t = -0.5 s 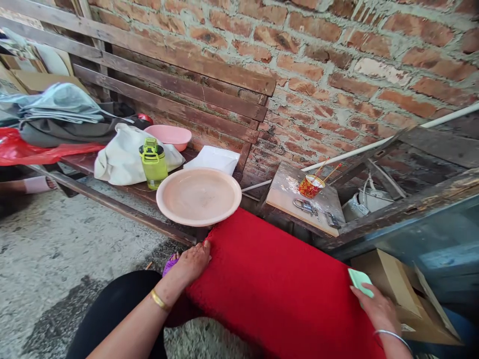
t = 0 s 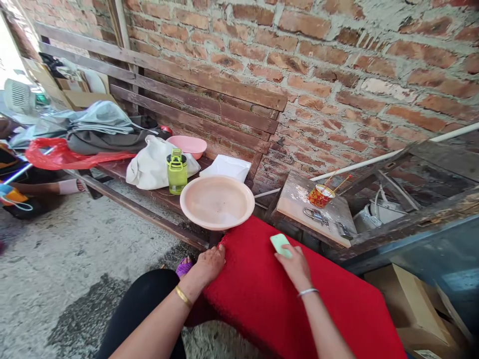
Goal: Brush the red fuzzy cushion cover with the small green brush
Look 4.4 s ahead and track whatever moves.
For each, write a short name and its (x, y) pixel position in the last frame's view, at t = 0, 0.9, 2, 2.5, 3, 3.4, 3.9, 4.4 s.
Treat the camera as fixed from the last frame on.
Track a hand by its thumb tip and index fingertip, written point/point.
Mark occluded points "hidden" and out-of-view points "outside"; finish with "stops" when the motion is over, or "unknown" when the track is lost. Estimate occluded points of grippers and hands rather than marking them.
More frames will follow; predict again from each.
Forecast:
small green brush: (281, 245) (364, 303) hidden (276, 256) (327, 290) (295, 277) (261, 262) (401, 355)
right hand: (279, 254)/(281, 249) (359, 303)/(360, 305) unknown

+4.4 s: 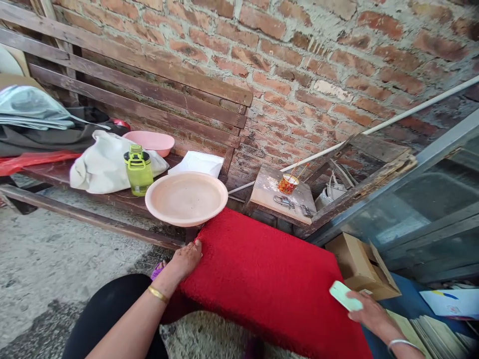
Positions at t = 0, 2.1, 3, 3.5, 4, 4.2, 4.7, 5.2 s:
small green brush: (346, 296) (293, 296) (328, 348) outside (300, 306) (223, 282) (222, 273) (226, 275)
left hand: (199, 254)/(198, 245) (197, 249)/(198, 246) (195, 254)/(195, 252) (195, 255)/(194, 252) (192, 253)/(193, 251) (189, 249)/(189, 247) (178, 248)/(182, 245) (179, 248)/(185, 245)
right hand: (357, 316)/(347, 301) (298, 310)/(294, 298) outside/(324, 345) outside (292, 317)/(286, 301) (228, 294)/(223, 282) (220, 285)/(220, 274) (225, 287)/(224, 276)

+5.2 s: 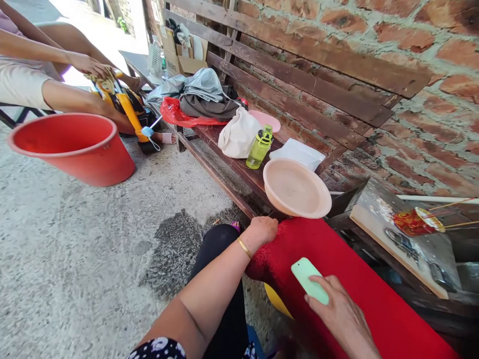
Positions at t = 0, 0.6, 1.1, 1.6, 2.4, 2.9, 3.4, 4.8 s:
small green brush: (310, 280) (297, 245) (295, 252) (341, 300) outside (337, 291) (415, 355) outside
left hand: (273, 228)/(273, 226) (274, 228)/(274, 228) (276, 230)/(275, 228) (279, 235)/(276, 231) (280, 237)/(276, 232) (282, 241)/(276, 229) stops
right hand: (310, 292)/(305, 279) (296, 256)/(295, 246) (296, 264)/(294, 253) (345, 315)/(340, 299) outside (342, 316)/(334, 292) outside/(408, 354) outside

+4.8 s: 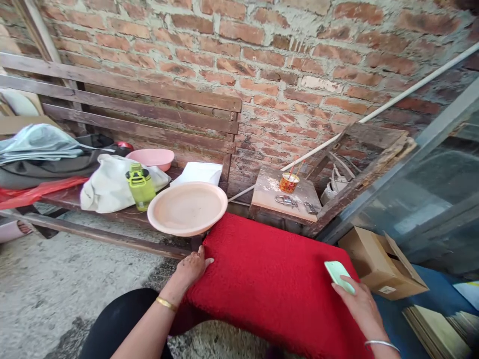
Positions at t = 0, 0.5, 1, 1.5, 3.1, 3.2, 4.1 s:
small green brush: (340, 276) (246, 225) (265, 230) (284, 235) (365, 275) (344, 264) (240, 239)
left hand: (208, 259)/(200, 248) (216, 265)/(214, 250) (214, 266)/(213, 251) (222, 267)/(217, 249) (208, 264)/(211, 249) (206, 264)/(207, 248) (195, 260)/(194, 257)
right hand: (336, 281)/(338, 277) (246, 234)/(247, 226) unknown

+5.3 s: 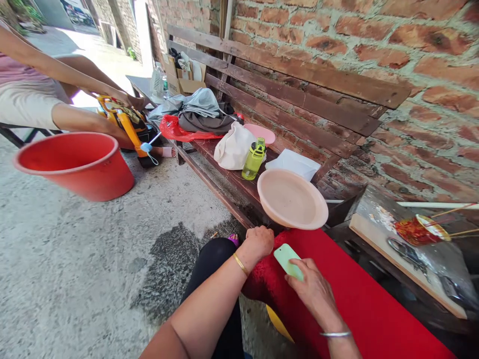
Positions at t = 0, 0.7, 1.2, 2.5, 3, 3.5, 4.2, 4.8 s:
small green brush: (290, 262) (285, 302) outside outside outside outside outside outside
left hand: (269, 237)/(268, 236) (275, 246)/(270, 240) (277, 250)/(273, 243) (278, 250)/(274, 244) (276, 249)/(271, 243) (276, 249)/(272, 244) stops
right hand: (292, 276)/(290, 263) (291, 325)/(285, 304) outside outside outside outside outside outside

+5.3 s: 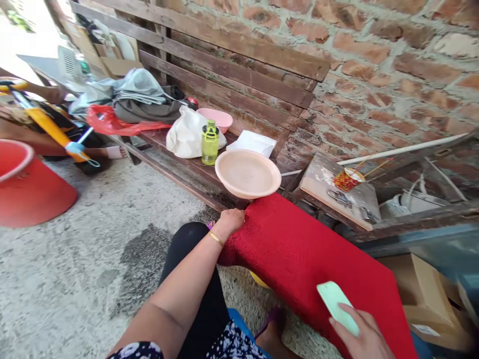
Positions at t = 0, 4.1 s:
small green brush: (338, 308) (296, 237)
left hand: (243, 220)/(242, 217) (301, 252)/(292, 238)
right hand: (324, 305)/(322, 295) (315, 304)/(310, 294)

